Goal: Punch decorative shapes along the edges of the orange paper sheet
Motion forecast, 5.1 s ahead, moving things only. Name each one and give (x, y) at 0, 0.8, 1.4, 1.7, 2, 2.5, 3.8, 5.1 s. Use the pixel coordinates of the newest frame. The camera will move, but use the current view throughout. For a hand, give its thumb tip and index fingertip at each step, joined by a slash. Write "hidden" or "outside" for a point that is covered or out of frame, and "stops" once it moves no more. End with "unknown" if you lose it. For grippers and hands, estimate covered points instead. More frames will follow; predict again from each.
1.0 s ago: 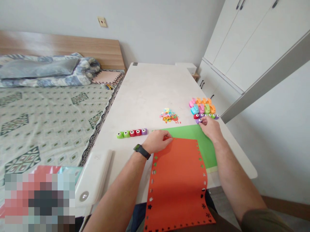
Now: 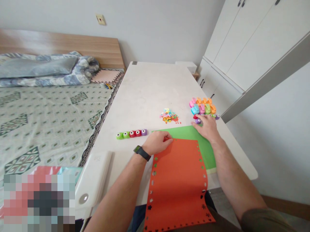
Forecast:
orange paper sheet: (178, 182) (178, 182) (179, 183) (179, 186) (179, 187) (177, 190) (176, 187) (180, 183)
green craft punch: (120, 136) (120, 136) (120, 136) (120, 136) (120, 136) (120, 136) (138, 126) (179, 135)
right hand: (194, 122)/(197, 116) (193, 124)/(197, 118) (197, 123)/(201, 120) (197, 123)/(202, 120) (196, 127)/(202, 124) (192, 135)/(196, 132) (137, 131)/(140, 126) (182, 140)/(177, 132)

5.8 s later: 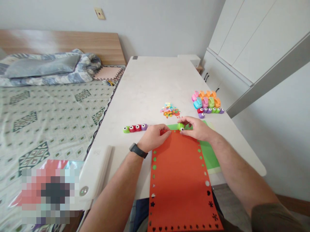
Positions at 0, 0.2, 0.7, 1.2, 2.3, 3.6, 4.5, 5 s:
right hand: (182, 133)/(178, 124) (182, 132)/(178, 123) (181, 132)/(178, 122) (180, 134)/(176, 126) (179, 135)/(176, 129) stops

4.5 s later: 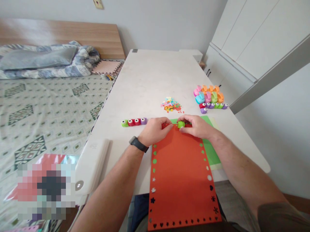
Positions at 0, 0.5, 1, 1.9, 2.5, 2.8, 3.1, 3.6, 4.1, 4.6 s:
left hand: (172, 125)/(172, 128) (173, 126)/(171, 128) (172, 126)/(172, 128) (173, 126)/(172, 128) (173, 126)/(172, 128) (173, 126)/(172, 128) (173, 126)/(172, 128) (186, 133)/(178, 123) stops

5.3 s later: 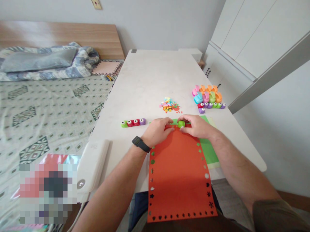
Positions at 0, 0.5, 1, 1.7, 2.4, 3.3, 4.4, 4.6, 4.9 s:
green craft punch: (181, 124) (181, 124) (183, 113) (181, 113) (178, 111) (185, 106) (209, 110) stops
left hand: (173, 129)/(173, 124) (172, 127)/(173, 125) (173, 129)/(173, 126) (174, 129)/(178, 118) (174, 130)/(175, 128) stops
right hand: (182, 129)/(178, 124) (181, 129)/(178, 123) (185, 110)/(181, 114) (184, 109)/(178, 115) (181, 107)/(178, 111) (186, 103)/(184, 106) (208, 111)/(208, 109) stops

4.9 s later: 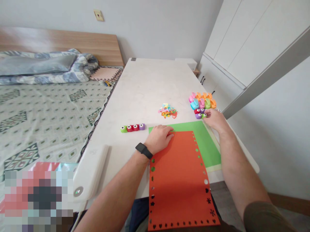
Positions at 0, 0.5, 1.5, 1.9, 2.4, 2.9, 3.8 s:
right hand: (204, 118)/(204, 114) (198, 116)/(202, 113) (204, 118)/(203, 113) (201, 118)/(203, 114) (200, 118)/(203, 113) (200, 118)/(203, 113) (204, 118)/(203, 113)

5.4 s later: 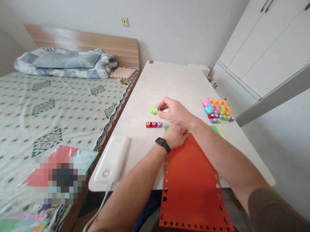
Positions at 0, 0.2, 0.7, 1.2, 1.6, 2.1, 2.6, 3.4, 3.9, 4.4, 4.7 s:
green craft punch: (155, 111) (183, 113) (195, 127) (194, 129) stops
left hand: (188, 134)/(189, 132) (187, 134)/(187, 133) (187, 132)/(188, 130) (187, 131)/(188, 130) (187, 130)/(189, 129) (187, 129)/(189, 129) (188, 130)/(190, 129) (189, 130)/(190, 129) (190, 130)/(189, 127) (201, 134)/(199, 121) (198, 138)/(195, 128)
right hand: (155, 112)/(157, 110) (184, 116)/(185, 110) (196, 131)/(192, 125) (196, 134)/(190, 126) (196, 134)/(190, 126) (195, 134)/(190, 128) (195, 134)/(191, 129) (194, 134)/(191, 129) (193, 134)/(190, 130) (197, 135)/(192, 132) (194, 134)/(190, 131)

